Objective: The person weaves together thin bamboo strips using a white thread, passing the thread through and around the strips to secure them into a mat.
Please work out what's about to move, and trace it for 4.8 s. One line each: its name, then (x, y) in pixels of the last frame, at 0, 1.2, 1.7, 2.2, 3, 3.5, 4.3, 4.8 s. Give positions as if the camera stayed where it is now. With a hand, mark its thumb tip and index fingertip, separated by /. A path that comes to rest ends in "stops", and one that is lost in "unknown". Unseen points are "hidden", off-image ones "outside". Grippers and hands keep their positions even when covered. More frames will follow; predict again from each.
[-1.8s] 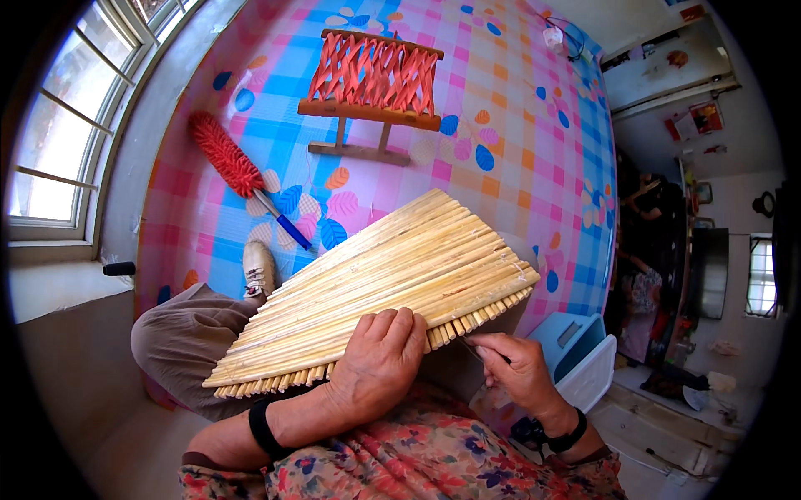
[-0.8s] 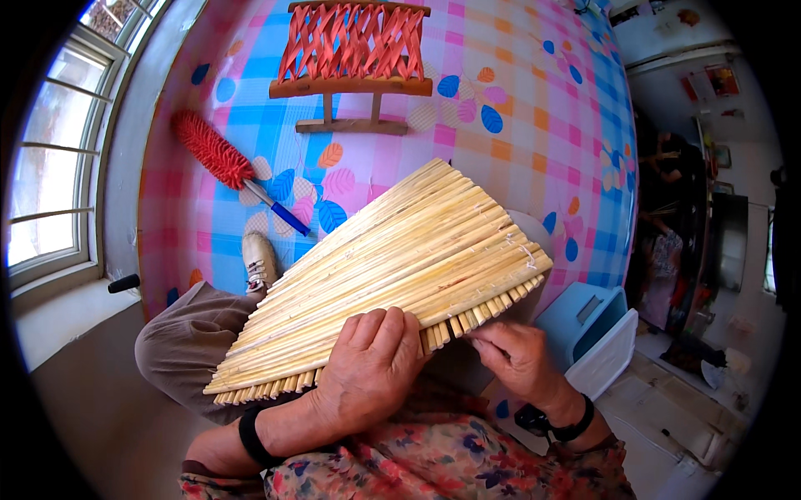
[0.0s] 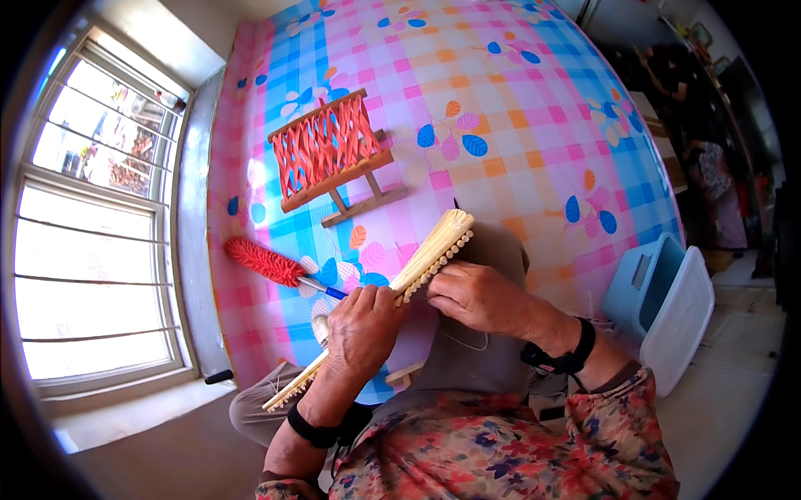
bamboo strip mat: (400, 290) (354, 260) (221, 346) (202, 367) (201, 365) (203, 363) (271, 341) (402, 316)
white thread: (466, 344) (396, 302) (205, 403) (195, 420) (204, 415) (208, 418) (336, 434) hidden
metal sewing needle: hidden (392, 268) (221, 400) (198, 418) (203, 414) (201, 416) hidden hidden
left hand: (402, 306)/(389, 304) (299, 271)/(294, 263) (191, 409)/(194, 390) (196, 421)/(198, 403) (197, 422)/(198, 404) (200, 419)/(200, 401) (292, 397)/(270, 404) (406, 359)/(389, 357)
right hand: (435, 304)/(429, 295) (400, 269)/(398, 263) (242, 397)/(223, 396) (212, 415)/(192, 415) (220, 410)/(197, 411) (220, 412)/(199, 413) (330, 408)/(288, 402) (449, 361)/(426, 346)

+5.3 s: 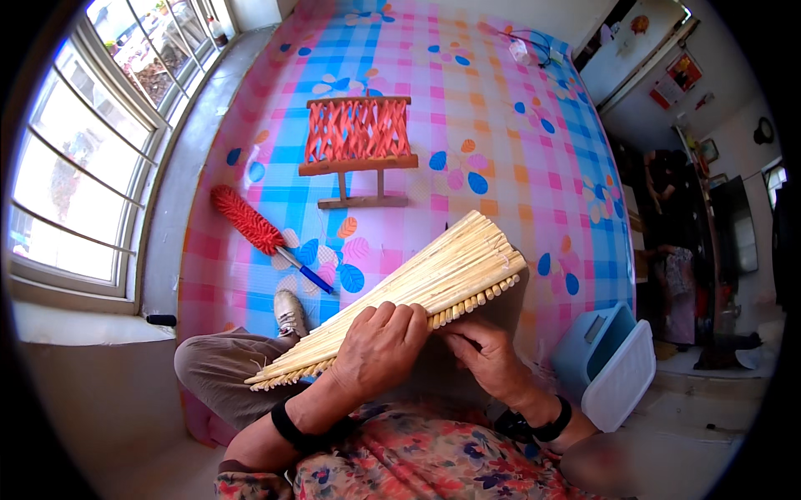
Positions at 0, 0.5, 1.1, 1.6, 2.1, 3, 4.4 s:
bamboo strip mat: (407, 290) (417, 294) (421, 294) (420, 291) (424, 292) (428, 288) (433, 300)
left hand: (417, 332)/(417, 317) (435, 353)/(433, 335) (439, 354)/(439, 336) (438, 344)/(435, 332) (441, 356)/(444, 338) (441, 356)/(437, 338) (434, 385)/(450, 355)
right hand: (447, 343)/(440, 330) (463, 355)/(460, 344) (467, 348)/(464, 344) (487, 360)/(481, 351) (492, 369)/(483, 359) (486, 366)/(481, 356) (507, 361)/(505, 369)

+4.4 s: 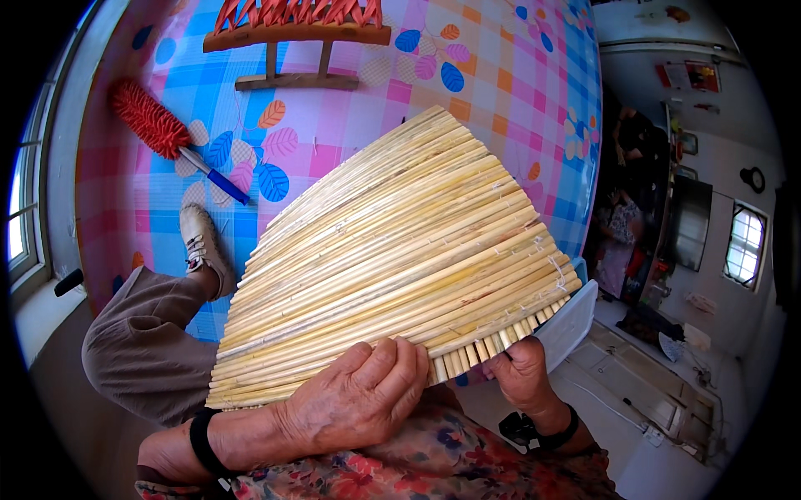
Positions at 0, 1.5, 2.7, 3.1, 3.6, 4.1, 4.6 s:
bamboo strip mat: (394, 262) (382, 262) (384, 259) (377, 254) (179, 282) (172, 281) (151, 293)
white thread: hidden hidden (443, 326) (456, 311) (418, 364) (298, 465) (185, 318)
metal sewing needle: hidden hidden (425, 264) (406, 247) hidden hidden hidden
left hand: (395, 387)/(418, 354) (410, 323)/(405, 306) (422, 315)/(421, 305) (407, 298)/(405, 288) (221, 284)/(200, 262) (219, 295)/(208, 283) (203, 317)/(187, 307)
right hand: (481, 349)/(474, 351) (443, 321)/(428, 312) (455, 290)/(447, 294) (449, 277)/(431, 271) (501, 405)/(474, 369) outside (230, 327)/(233, 310)

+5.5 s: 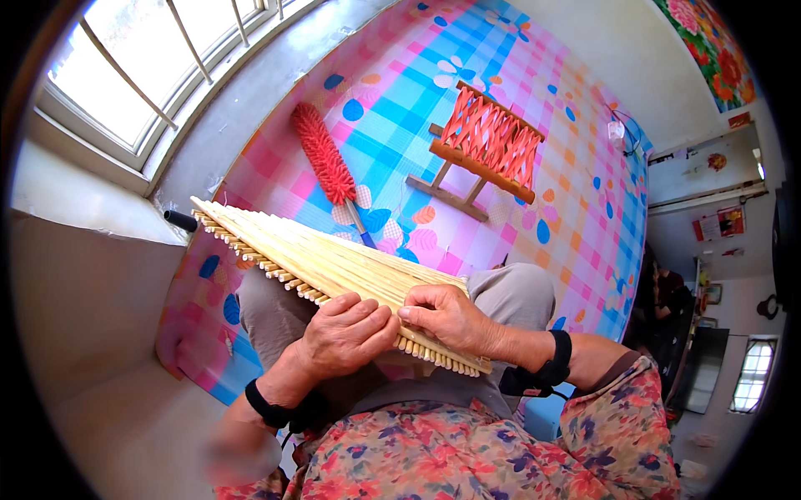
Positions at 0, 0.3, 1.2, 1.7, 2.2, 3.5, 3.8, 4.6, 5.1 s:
bamboo strip mat: (348, 275) (350, 269) (351, 275) (349, 270) (345, 274) (342, 268) (341, 265) (364, 271) (362, 272)
white thread: (403, 307) (401, 306) (447, 275) (425, 291) (399, 309) (400, 291) (403, 247) (425, 302) (451, 289)
left hand: (387, 331)/(395, 317) (385, 331)/(392, 314) (374, 329)/(382, 308) (375, 323)/(383, 308) (369, 328)/(381, 310) (377, 336)/(385, 317) (375, 337)/(384, 326) (402, 335)/(392, 313) (464, 296)/(458, 290)
right hand: (400, 311)/(407, 322) (402, 267)/(408, 284) (497, 216)/(486, 202) (415, 313)/(408, 306) (415, 306)/(401, 293) (391, 268)/(384, 274) (379, 285)/(366, 289) (453, 295)/(441, 290) (465, 308)/(454, 280)

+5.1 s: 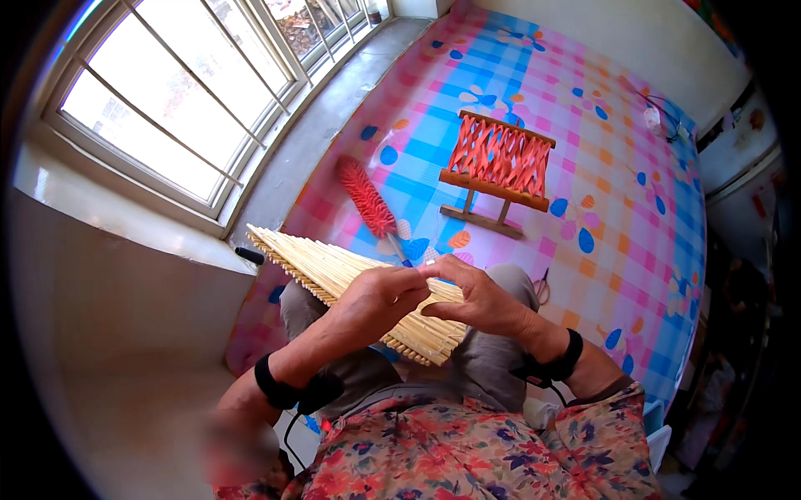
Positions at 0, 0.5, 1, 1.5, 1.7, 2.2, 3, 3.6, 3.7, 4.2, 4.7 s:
white thread: (425, 294) (445, 282) (466, 268) (466, 283) (478, 282) (493, 274) (414, 292) stops
metal sewing needle: hidden hidden (558, 252) (575, 246) (587, 231) (525, 266) (378, 333) stops
left hand: (419, 295)/(419, 292) (421, 294)/(415, 293) (380, 285)/(382, 278) (377, 296)/(382, 279) (387, 301)/(389, 285) (387, 312)/(392, 298) (360, 340)/(355, 317) stops
right hand: (427, 307)/(418, 284) (429, 296)/(419, 276) (560, 252)/(556, 253) (579, 241)/(579, 241) (587, 226)/(586, 229) (604, 193)/(593, 185) (393, 334)/(383, 329) (395, 335)/(385, 333) (396, 335)/(385, 333) stops

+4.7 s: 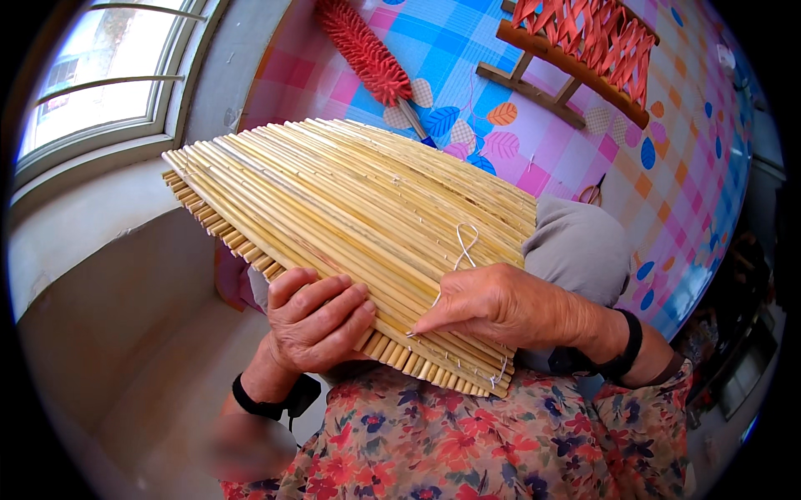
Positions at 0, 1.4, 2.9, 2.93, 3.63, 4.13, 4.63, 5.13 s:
bamboo strip mat: hidden (350, 220) (345, 220) (345, 220) (350, 213) (377, 164) (443, 157) (482, 177)
white thread: (463, 251) (446, 268) (436, 265) (435, 265) (438, 260) hidden hidden hidden
metal sewing needle: (412, 334) (434, 313) (433, 318) (433, 318) hidden hidden hidden hidden
right hand: (443, 332)/(421, 331) (490, 306)/(467, 304) (477, 318)/(459, 313) (477, 319)/(459, 313) (452, 320)/(445, 311) (479, 268)/(471, 242) (580, 266)/(588, 200) (627, 310)/(635, 252)

